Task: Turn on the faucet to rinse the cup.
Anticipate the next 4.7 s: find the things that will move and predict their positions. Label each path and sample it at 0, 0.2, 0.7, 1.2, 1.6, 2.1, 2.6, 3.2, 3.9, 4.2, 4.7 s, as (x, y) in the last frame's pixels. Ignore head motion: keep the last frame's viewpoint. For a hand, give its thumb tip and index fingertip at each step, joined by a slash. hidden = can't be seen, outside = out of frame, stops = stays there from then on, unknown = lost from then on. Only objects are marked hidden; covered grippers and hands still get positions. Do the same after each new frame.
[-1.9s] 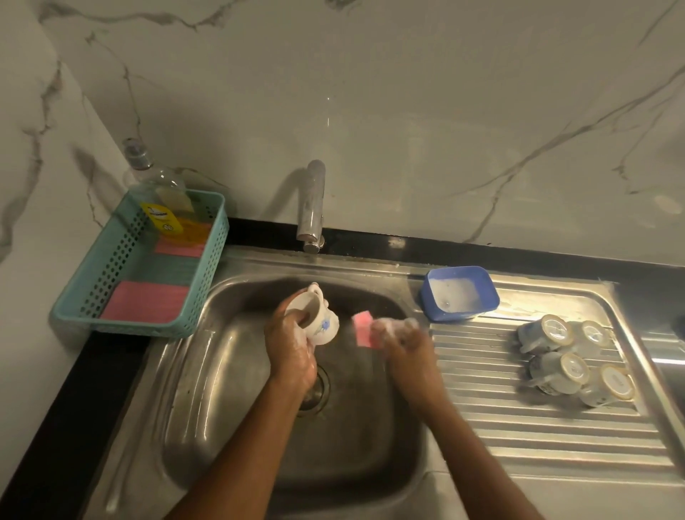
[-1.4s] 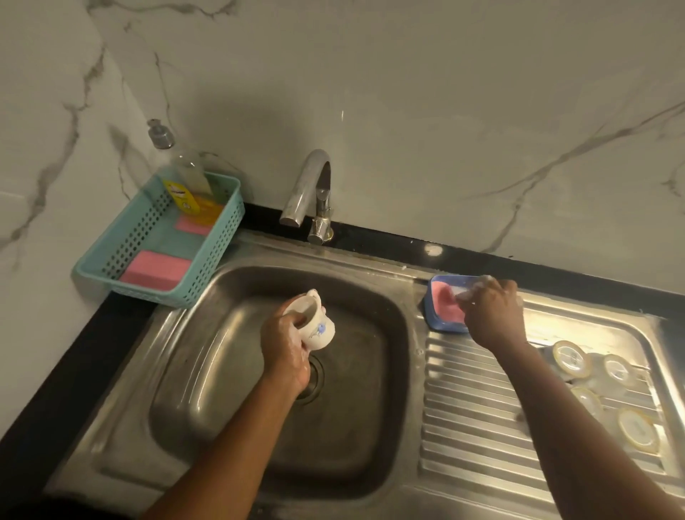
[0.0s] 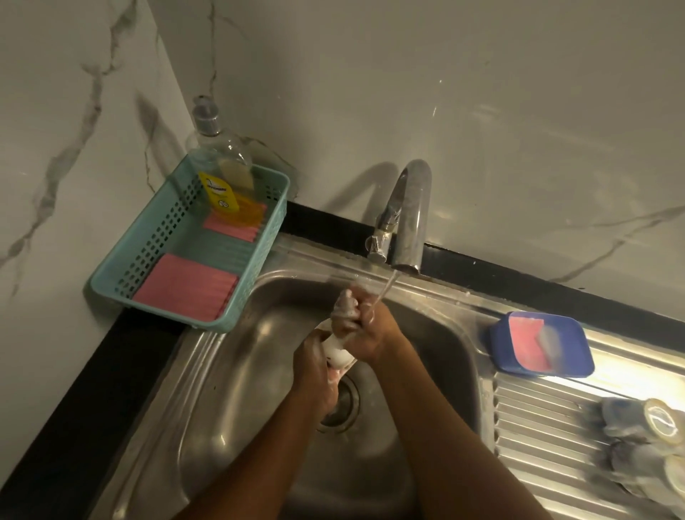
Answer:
white cup with blue flower: (337, 350) (325, 359) (335, 350) (359, 317) (351, 330) (370, 329) (378, 341) (357, 333) (343, 333) (341, 327) (354, 317)
left hand: (332, 333)/(343, 327) (317, 346)/(325, 342) (329, 337)/(335, 335) (350, 324)/(373, 325) (340, 308)/(365, 322) (360, 317)/(369, 319) (372, 303)/(375, 314) (346, 314)/(362, 314) (352, 339)/(345, 312) (347, 323)/(346, 312) (341, 304)/(369, 317)
right hand: (344, 289)/(348, 297) (333, 292)/(323, 289) (355, 324)/(353, 316) (349, 334)/(368, 300) (334, 343)/(354, 311) (350, 338)/(369, 315) (351, 348)/(368, 319) (333, 344)/(353, 323) (359, 316)/(349, 320) (360, 304)/(356, 313) (360, 306)/(347, 303)

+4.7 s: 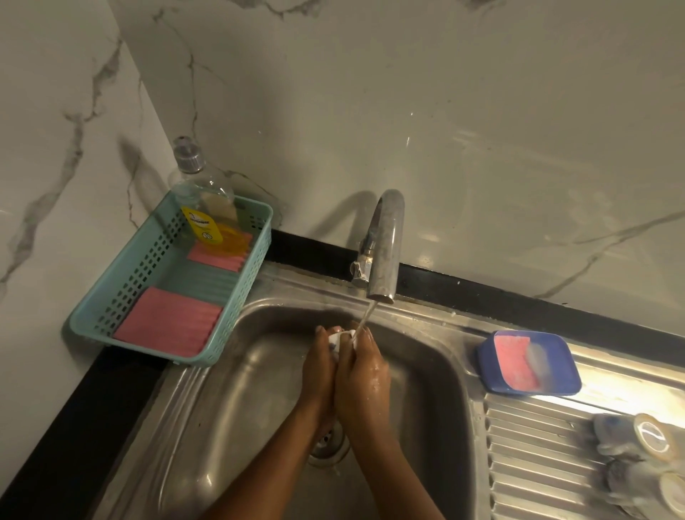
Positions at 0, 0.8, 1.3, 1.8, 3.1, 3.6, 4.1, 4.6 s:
white cup with blue flower: (340, 343) (358, 343) (360, 345) (356, 347) (342, 357) (340, 356) (345, 354) (323, 350)
left hand: (327, 331)/(356, 342) (339, 326)/(366, 341) (349, 330)/(359, 318) (349, 321)/(357, 317) (318, 331)/(327, 329) (300, 352)/(312, 356) (303, 357)/(313, 355) (331, 343)/(330, 331)
right hand: (345, 333)/(332, 330) (371, 345)/(356, 341) (367, 322)/(346, 336) (355, 321)/(325, 334) (320, 373)/(341, 344) (320, 374)/(339, 343) (323, 375)/(344, 349) (332, 343)/(319, 372)

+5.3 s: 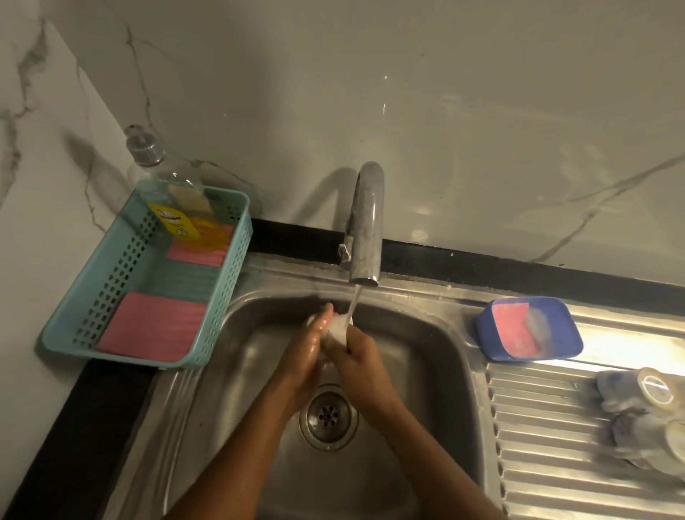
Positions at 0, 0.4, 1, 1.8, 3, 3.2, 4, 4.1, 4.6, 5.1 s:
white cup with blue flower: (335, 329) (330, 353) (328, 351) (338, 327) (344, 333) (332, 323) (329, 356) (326, 355) (333, 353) (342, 346)
left hand: (329, 310)/(346, 320) (328, 326)/(340, 343) (325, 332)/(339, 345) (329, 313)/(346, 325) (330, 318)/(339, 316) (317, 304)/(332, 311) (329, 333)/(344, 344) (325, 334)/(344, 346) (324, 335)/(344, 348) (306, 357)/(322, 362)
right hand: (327, 337)/(317, 335) (324, 379)/(315, 359) (327, 379)/(320, 361) (331, 330)/(323, 331) (337, 333)/(324, 339) (334, 329)/(315, 337) (335, 395)/(318, 370) (344, 379)/(325, 365) (329, 346)/(326, 367) (321, 364)/(320, 358)

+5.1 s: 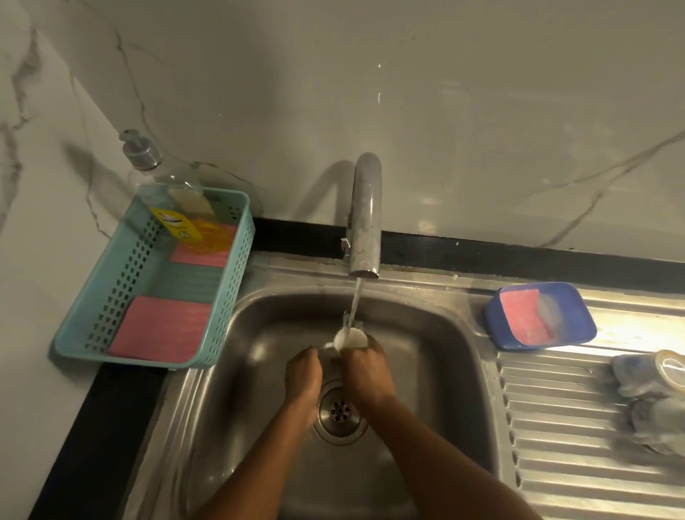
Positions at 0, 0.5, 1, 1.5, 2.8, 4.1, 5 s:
white cup with blue flower: (349, 341) (334, 345) (366, 341) (356, 334) (362, 335) (345, 339) (378, 314)
left hand: (313, 353)/(330, 357) (317, 339)/(335, 345) (347, 337)/(355, 343) (348, 323)/(359, 331) (370, 339)/(375, 338) (331, 314)/(354, 332) (343, 303)/(360, 305)
right hand: (329, 360)/(328, 353) (325, 347)/(331, 350) (352, 344)/(375, 335) (338, 348)/(359, 317) (357, 352)/(361, 312) (349, 316)/(336, 352) (368, 322)/(376, 312)

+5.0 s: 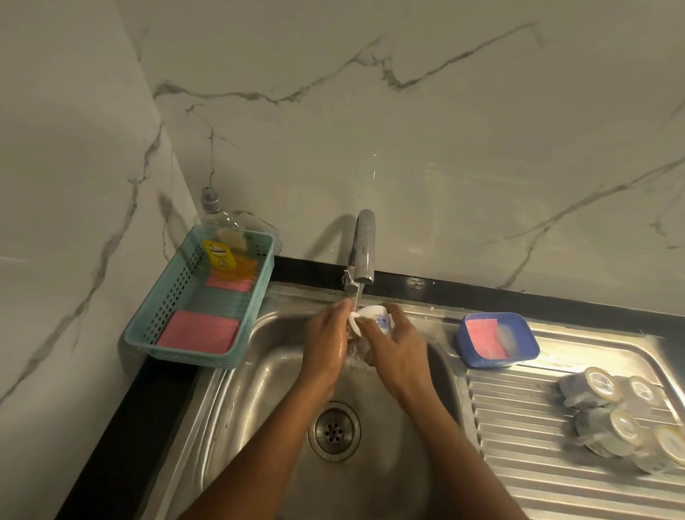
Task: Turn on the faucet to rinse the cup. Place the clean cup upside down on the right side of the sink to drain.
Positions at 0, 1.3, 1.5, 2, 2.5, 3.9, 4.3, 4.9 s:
white cup with blue flower: (371, 322) (373, 406) (401, 379) (340, 506) (339, 510) (571, 420) (559, 380) (552, 377)
left hand: (346, 313)/(359, 316) (370, 357)/(397, 392) (375, 298)/(427, 301) (323, 439)/(348, 464) (334, 426)/(344, 435) (553, 415)/(566, 430) (540, 406)/(554, 400) (532, 404)/(535, 389)
right hand: (364, 325)/(370, 321) (363, 350)/(338, 405) (404, 299)/(376, 344) (330, 456)/(329, 474) (338, 438)/(330, 446) (564, 446)/(559, 396) (574, 402)/(550, 357) (562, 400)/(543, 359)

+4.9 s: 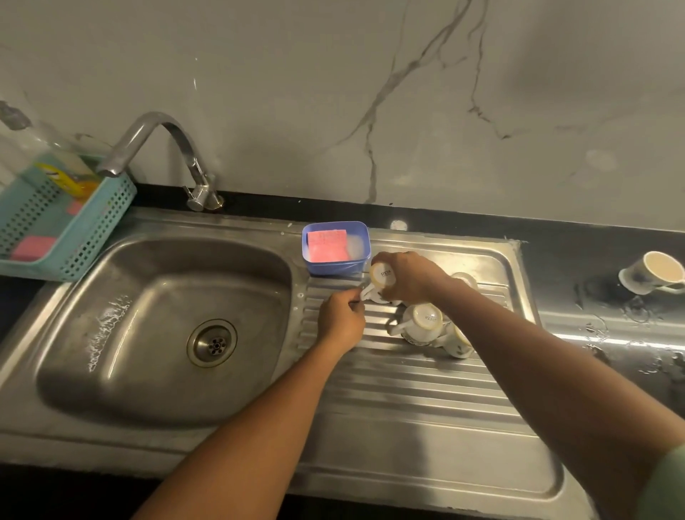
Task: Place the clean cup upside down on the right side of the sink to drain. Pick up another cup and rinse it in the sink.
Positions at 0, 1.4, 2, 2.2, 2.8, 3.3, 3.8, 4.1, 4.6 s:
white cup with tea residue: (654, 273) (654, 273) (651, 299) (618, 327) (368, 379) (203, 324) (176, 291) (184, 285) (187, 275)
left hand: (358, 304)/(367, 292) (666, 311)/(653, 282) (631, 321)/(634, 294) (595, 346)/(599, 326) (348, 409)/(346, 374) (175, 370)/(177, 332) (148, 315)/(155, 282) (146, 290)/(163, 269) (176, 203)/(185, 191)
right hand: (382, 298)/(375, 263) (675, 308)/outside (639, 320)/(664, 293) (601, 350)/(627, 319) (347, 417)/(370, 370) (203, 354)/(195, 305) (184, 300)/(148, 268) (179, 309)/(181, 278) (165, 289)/(192, 267)

